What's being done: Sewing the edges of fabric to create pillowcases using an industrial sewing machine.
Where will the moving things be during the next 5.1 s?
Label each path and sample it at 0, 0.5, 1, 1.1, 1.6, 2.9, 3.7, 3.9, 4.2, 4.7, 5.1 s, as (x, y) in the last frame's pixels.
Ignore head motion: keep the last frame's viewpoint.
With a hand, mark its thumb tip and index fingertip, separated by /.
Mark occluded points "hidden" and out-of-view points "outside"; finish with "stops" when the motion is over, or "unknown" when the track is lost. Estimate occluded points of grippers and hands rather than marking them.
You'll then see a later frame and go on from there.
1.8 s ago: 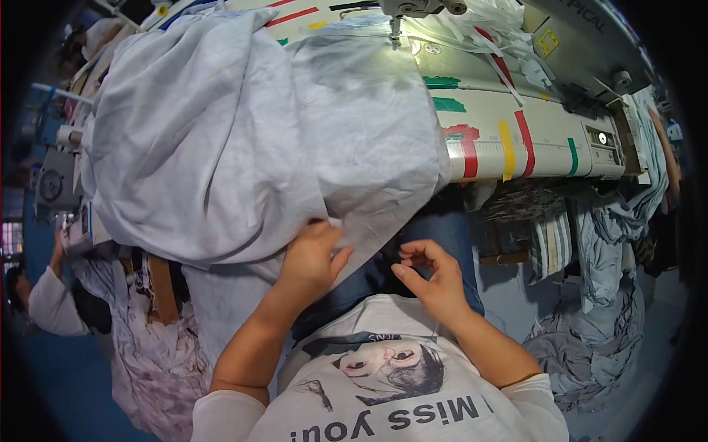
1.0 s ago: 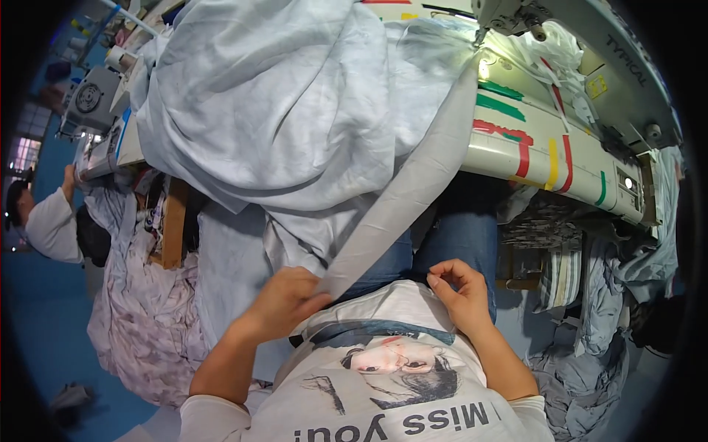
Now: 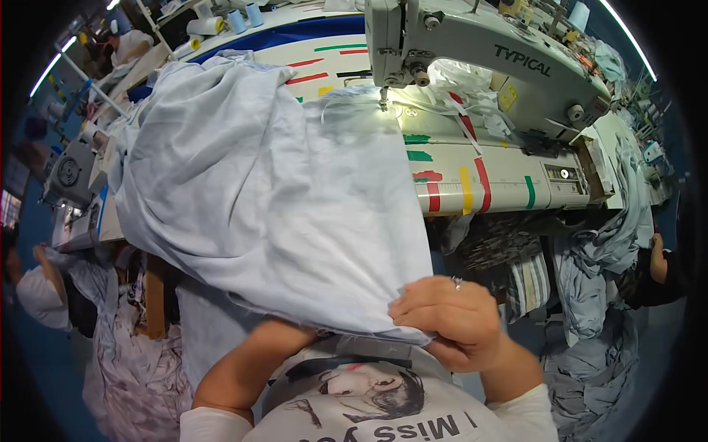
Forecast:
large pale blue-gray fabric: (277, 199) (274, 172) (312, 153) (310, 150) (314, 128) (219, 182) (223, 90) (284, 116) (281, 110) (257, 100) (249, 201)
left hand: (307, 322)/(320, 314) (352, 153)/(344, 128) (372, 84)/(369, 81) (370, 77)/(366, 76) (365, 46)/(362, 48) (217, 274)/(213, 264) (101, 59)/(85, 56) (204, 129)/(193, 103) (260, 139)/(259, 106) (74, 102)/(84, 88) (76, 301)/(77, 270)
right hand: (404, 336)/(393, 324) (400, 328)/(392, 319) (412, 304)/(401, 290) (409, 292)/(399, 276) (398, 203)/(387, 186) (327, 260)/(319, 246) (535, 154)/(527, 136) (548, 164)/(542, 144) (542, 177)/(538, 163) (468, 215)/(462, 209) (382, 302)/(370, 297)

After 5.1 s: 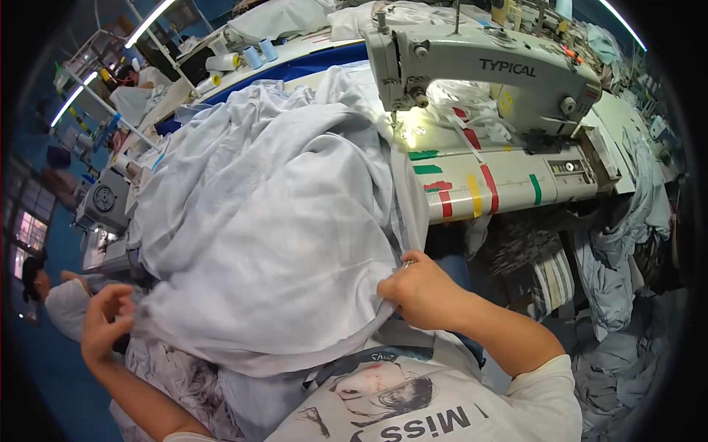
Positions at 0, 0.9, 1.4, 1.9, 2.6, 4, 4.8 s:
large pale blue-gray fabric: (282, 221) (305, 200) (303, 204) (331, 231) (305, 244) (323, 176) (337, 158)
left hand: (120, 311)/(121, 285) (314, 281)/(308, 271) (316, 307)/(317, 298) (387, 385)/(415, 356) (400, 357)/(409, 345) (295, 115)/(291, 111) (301, 156)/(302, 144)
right hand: (403, 303)/(391, 298) (408, 320)/(400, 309) (369, 297)/(368, 293) (404, 419)/(394, 414) (436, 355)/(422, 336) (422, 286)/(414, 280) (422, 232)/(413, 221)

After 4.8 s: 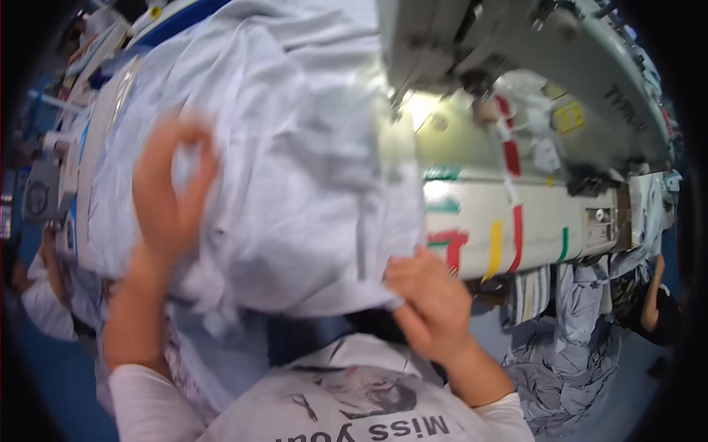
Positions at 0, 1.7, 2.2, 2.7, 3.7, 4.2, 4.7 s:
large pale blue-gray fabric: (271, 166) (129, 236) (161, 284) (266, 382) (226, 177) (259, 196) (246, 178)

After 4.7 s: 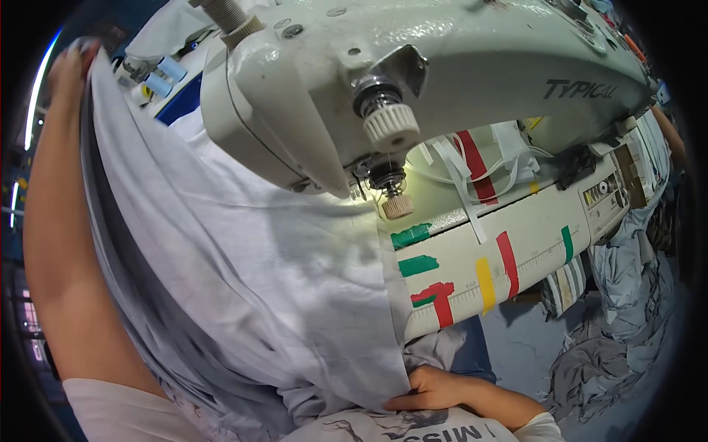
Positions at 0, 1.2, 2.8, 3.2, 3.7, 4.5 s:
large pale blue-gray fabric: (254, 271) (258, 271) (272, 257) (232, 285) (238, 321) (272, 369)
right hand: (392, 415)/(385, 409) (384, 405)/(370, 377) (402, 399)/(394, 378) (391, 421)/(389, 414) (348, 375)/(347, 357) outside

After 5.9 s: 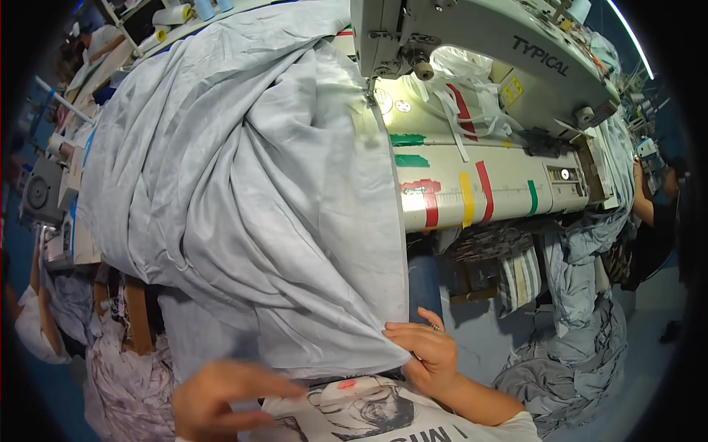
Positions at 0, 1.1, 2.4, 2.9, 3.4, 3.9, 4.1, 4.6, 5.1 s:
large pale blue-gray fabric: (254, 193) (289, 117) (239, 206) (212, 202) (190, 230) (181, 232) (175, 226) (227, 264) (258, 211)
left hand: (272, 403)/(294, 362) (314, 62)/(305, 63) (296, 331)/(300, 316) (239, 357)/(230, 360) (206, 372)/(196, 377) (186, 371)/(184, 378) (201, 397)/(201, 405) (281, 325)/(281, 313) (285, 400)/(290, 375)
right hand: (400, 350)/(387, 341) (405, 268)/(386, 239) (353, 335)/(358, 317) (360, 338)/(362, 327) (343, 352)/(344, 343) (285, 345)/(271, 335) (247, 353)/(207, 346) (371, 413)/(353, 406) (383, 403)/(370, 392)

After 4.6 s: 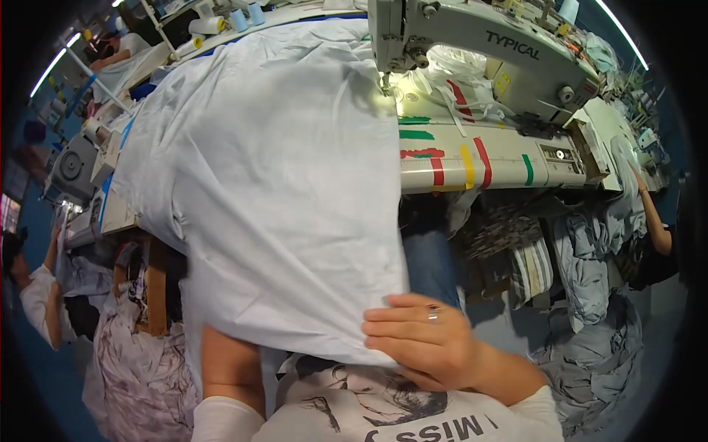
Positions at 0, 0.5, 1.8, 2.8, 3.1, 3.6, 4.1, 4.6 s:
large pale blue-gray fabric: (271, 188) (292, 174) (315, 108) (278, 160) (268, 178) (265, 183) (269, 179) (252, 143)
left hand: (308, 254)/(309, 240) (301, 350)/(308, 325) (319, 68)/(313, 67) (321, 287)/(303, 268) (314, 300)/(310, 295) (316, 307)/(330, 293) (321, 298)/(317, 292) (201, 334)/(195, 340)
right hand: (389, 349)/(371, 335) (400, 355)/(387, 344) (404, 211)/(392, 204) (418, 177)/(397, 161) (411, 176)/(398, 163) (409, 171)/(392, 155) (413, 241)/(406, 217) (374, 257)/(370, 222)

